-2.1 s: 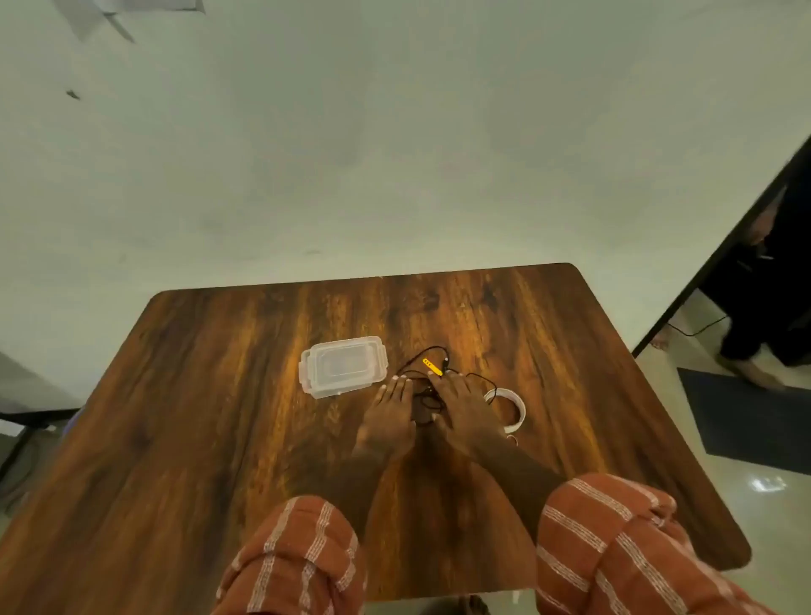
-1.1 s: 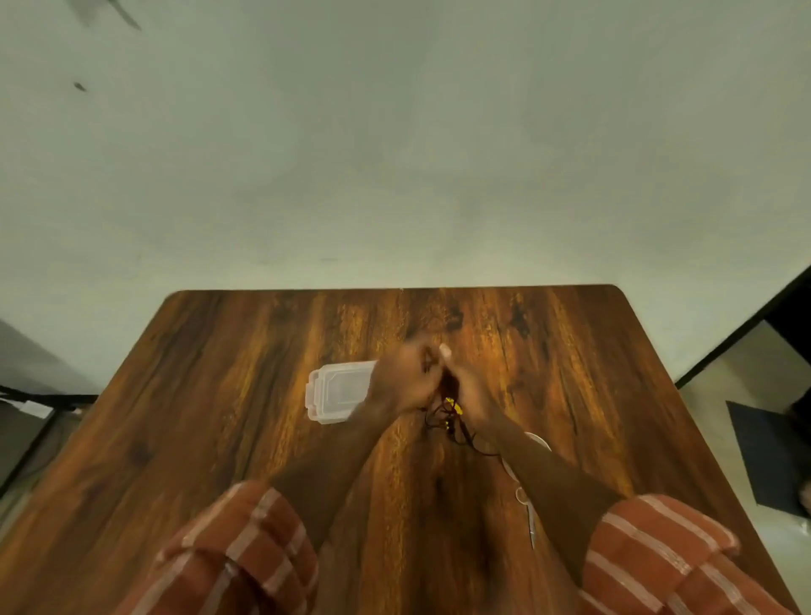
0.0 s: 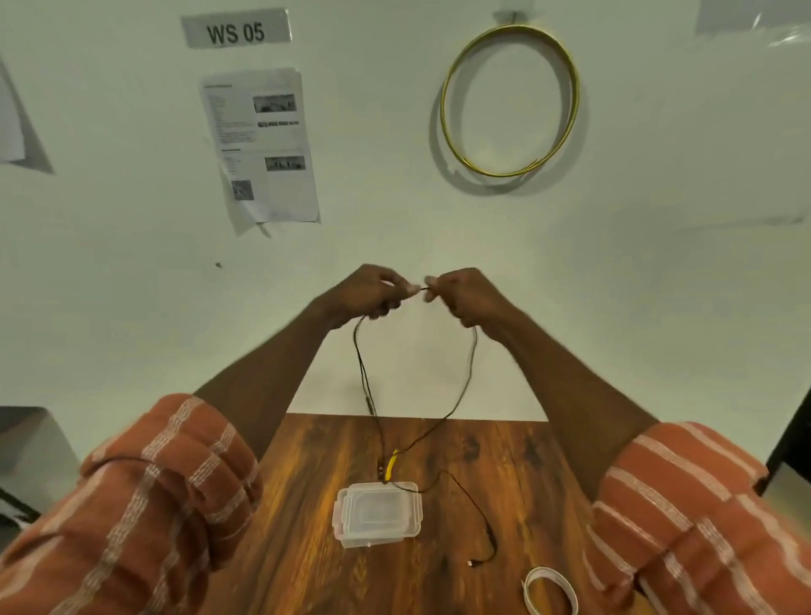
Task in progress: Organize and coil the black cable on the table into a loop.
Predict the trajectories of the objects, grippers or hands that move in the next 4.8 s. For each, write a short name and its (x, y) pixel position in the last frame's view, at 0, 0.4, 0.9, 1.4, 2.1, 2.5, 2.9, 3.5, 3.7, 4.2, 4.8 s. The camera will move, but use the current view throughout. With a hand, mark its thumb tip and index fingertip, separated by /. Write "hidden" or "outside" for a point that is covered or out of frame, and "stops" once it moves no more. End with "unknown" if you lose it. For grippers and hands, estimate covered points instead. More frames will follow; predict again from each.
black earphone cable with yellow tie: (424, 289) (498, 264) (407, 403) (418, 366) (484, 344) (383, 342) (439, 317) (401, 321) (425, 345) (379, 322) (440, 360)
left hand: (408, 297)/(401, 305) (366, 382)/(367, 396) (368, 343)/(377, 358) (388, 279)/(418, 264) (429, 326)/(464, 346) (334, 211)/(341, 202) (418, 335)/(455, 357) (385, 250)/(393, 219) (423, 339)/(448, 340) (343, 237)/(375, 239) (427, 323)/(476, 339)
right hand: (434, 288)/(431, 302) (515, 255)/(513, 269) (504, 302)/(506, 312) (410, 337)/(401, 363) (448, 273)/(445, 296) (421, 394)/(404, 404) (465, 268)/(452, 283) (445, 357)/(432, 368) (474, 275)/(462, 287) (423, 407)/(413, 420) (465, 303)/(458, 319)

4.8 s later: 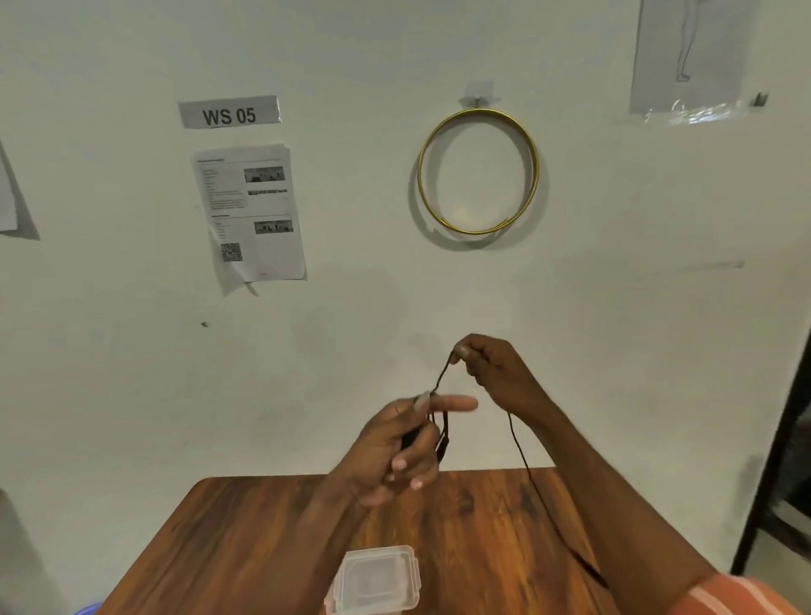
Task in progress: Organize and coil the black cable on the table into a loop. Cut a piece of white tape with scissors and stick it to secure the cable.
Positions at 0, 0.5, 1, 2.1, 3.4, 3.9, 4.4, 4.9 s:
black earphone cable with yellow tie: (435, 412) (393, 373) (395, 352) (407, 453) outside outside outside outside
left hand: (424, 381)/(470, 394) (402, 337)/(401, 320) (383, 306)/(415, 300) (398, 422)/(408, 443) outside outside outside outside
right hand: (456, 356)/(451, 372) (448, 392)/(440, 408) (427, 407)/(415, 419) (424, 429)/(425, 453) outside outside outside outside

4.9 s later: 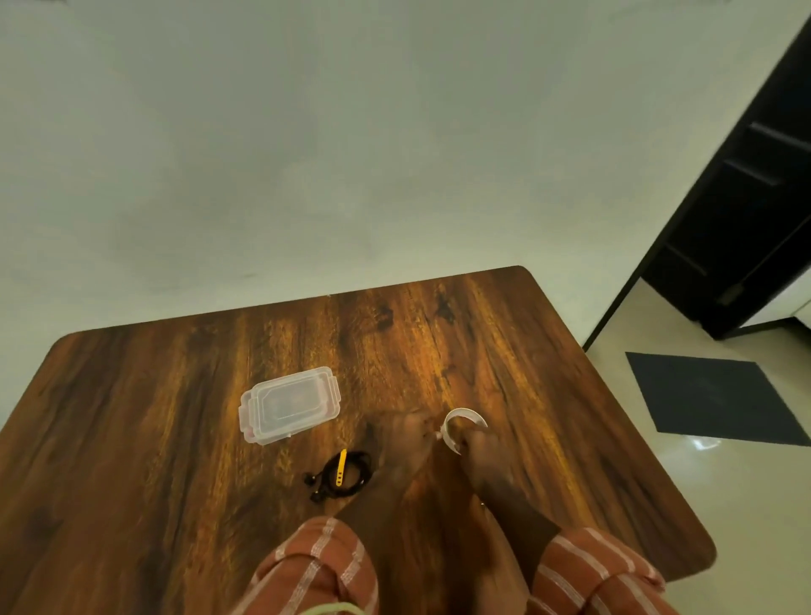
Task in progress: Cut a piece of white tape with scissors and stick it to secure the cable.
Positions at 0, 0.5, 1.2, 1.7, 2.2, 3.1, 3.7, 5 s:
white tape roll: (464, 431) (403, 369) (292, 331) (336, 348) (387, 406) (390, 409) (383, 385) (388, 342)
small metal scissors: (483, 503) (483, 503) (483, 503) (483, 503) (474, 482) (459, 482) (425, 444) (362, 370)
left hand: (441, 428)/(442, 416) (386, 369)/(383, 354) (250, 318)/(258, 322) (281, 320)/(289, 324) (355, 380)/(360, 378) (354, 382)/(355, 377) (329, 371)/(333, 367) (319, 323)/(324, 323)
right hand: (459, 451)/(451, 433) (414, 378)/(406, 378) (285, 329)/(281, 310) (333, 347)/(331, 324) (478, 525)/(475, 478) (475, 494)/(461, 471) (419, 438)/(406, 443) (348, 367)/(334, 372)

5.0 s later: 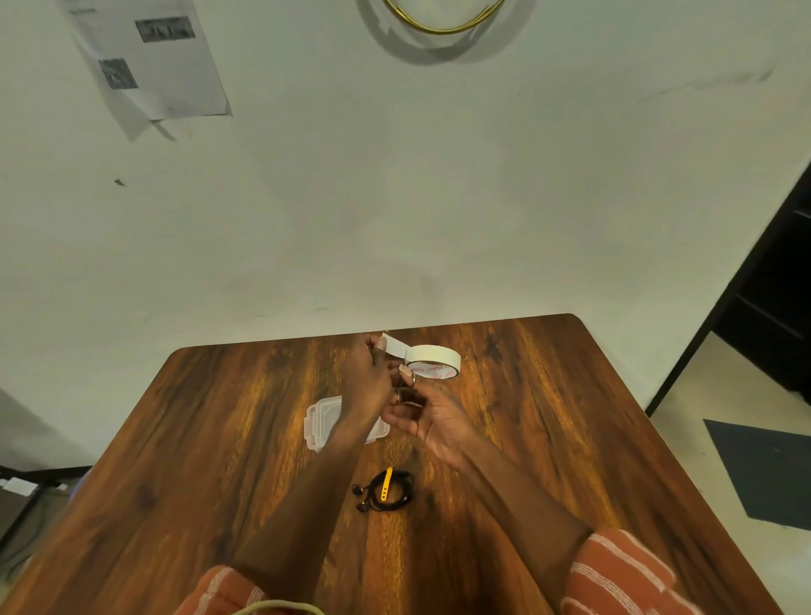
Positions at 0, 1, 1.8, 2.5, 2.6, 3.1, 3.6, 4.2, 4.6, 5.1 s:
black earphone cable with yellow tie: (388, 491) (388, 491) (388, 491) (388, 491) (388, 491) (393, 489) (392, 487) (394, 447) (399, 437) (396, 443)
white tape roll: (433, 361) (431, 422) (451, 439) (478, 474) stops
small metal scissors: (411, 380) (495, 483) (495, 491) stops
cut piece of white tape: hidden hidden (404, 388) (403, 427) (404, 436) (454, 488) (447, 503) (411, 451) (400, 436) (403, 428)
left hand: (379, 340)/(383, 341) (405, 391)/(408, 391) (396, 386)/(399, 379) (391, 425)/(400, 425) (391, 434)/(400, 430) (396, 484)/(388, 472) (385, 472)/(381, 469) (384, 430)/(391, 445) (386, 422)/(395, 418) (388, 426)/(405, 427)
right hand: (399, 375)/(388, 380) (484, 492)/(501, 475) (442, 436)/(436, 432) (408, 417)/(402, 422) (407, 431)/(403, 428) (452, 490)/(455, 490) (448, 506)/(447, 504) (416, 455)/(417, 451) (400, 436)/(402, 434) (393, 434)/(395, 430)

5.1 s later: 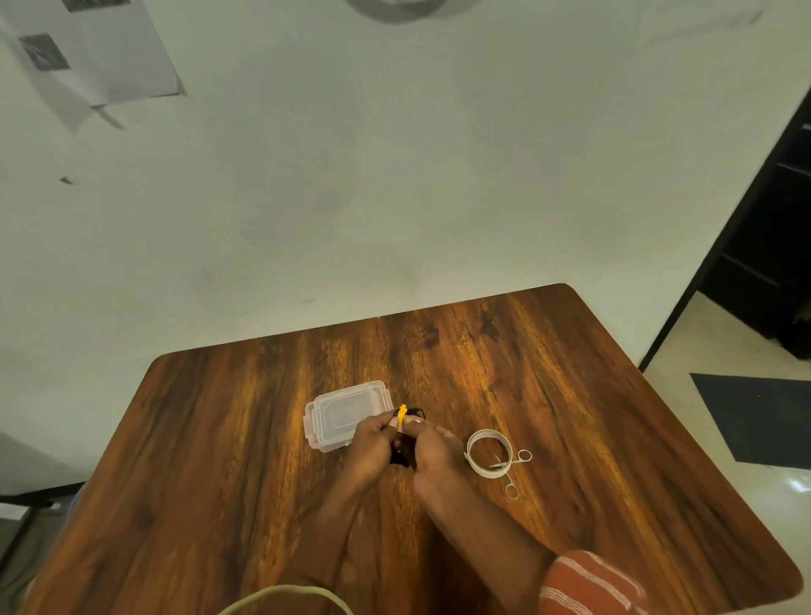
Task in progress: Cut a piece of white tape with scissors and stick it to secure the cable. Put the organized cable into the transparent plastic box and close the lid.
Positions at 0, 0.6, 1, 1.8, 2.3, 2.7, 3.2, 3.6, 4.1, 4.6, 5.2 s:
black earphone cable with yellow tie: (404, 437) (391, 432) (398, 438) (396, 424) (383, 421) (369, 413) (352, 397) (364, 399) (379, 402) (432, 446) (407, 383)
cut piece of white tape: (411, 421) (386, 421) (374, 426) (383, 399) (364, 402) (365, 396) (343, 379) (361, 381) (380, 384) (444, 432) (411, 372)
transparent plastic box: (347, 418) (347, 418) (347, 418) (347, 418) (347, 418) (347, 418) (338, 415) (347, 412) (360, 407) (392, 447) (392, 447)
transparent plastic lid: (347, 413) (347, 413) (347, 413) (347, 413) (347, 413) (347, 413) (341, 410) (355, 413) (372, 417) (411, 449) (337, 436)
left hand: (394, 421)/(412, 420) (386, 410)/(387, 407) (389, 411)/(398, 404) (394, 388)/(396, 377) (377, 382)/(380, 372) (374, 382)/(381, 372) (306, 405)/(309, 399) unknown
right hand: (400, 428)/(402, 423) (407, 415)/(397, 396) (391, 397)/(394, 399) (401, 369)/(400, 366) (381, 381)/(386, 395) (389, 383)/(379, 394) (382, 395)/(371, 398) unknown

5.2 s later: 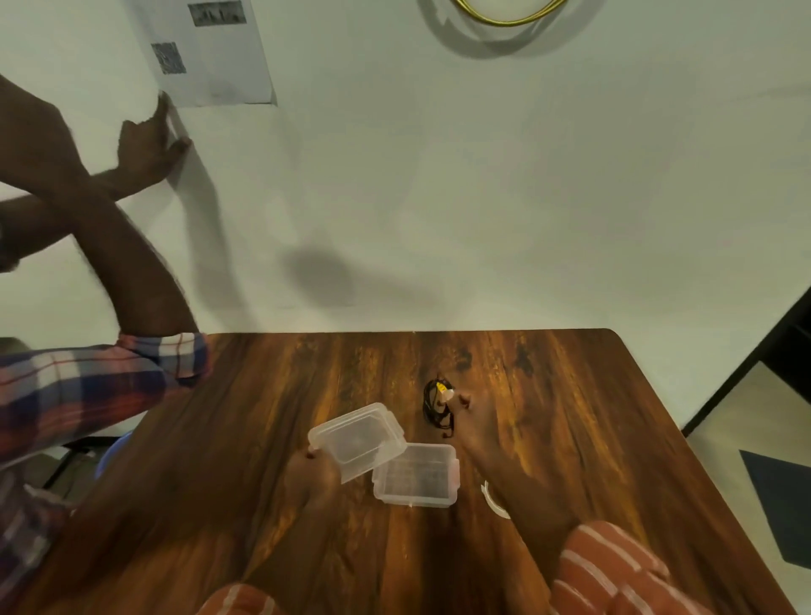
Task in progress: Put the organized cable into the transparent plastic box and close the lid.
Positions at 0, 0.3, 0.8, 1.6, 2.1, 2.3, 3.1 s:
black earphone cable with yellow tie: (438, 404) (408, 468) (406, 482) (415, 451) stops
cut piece of white tape: (446, 394) (436, 438) (424, 493) (421, 465) stops
transparent plastic lid: (357, 441) (324, 445) (366, 432) (418, 463) (416, 476) (414, 471) (413, 442)
left hand: (311, 455)/(311, 465) (288, 463)/(289, 476) (335, 444)/(338, 449) (382, 461)/(384, 458) (376, 481)/(374, 471) (375, 475)/(373, 466) (374, 454)/(367, 443)
right hand: (445, 397)/(440, 404) (421, 491)/(411, 471) (426, 472)/(424, 470) (455, 484)/(453, 485) (455, 495)/(456, 489) (452, 492)/(453, 485) (499, 510)/(495, 482)

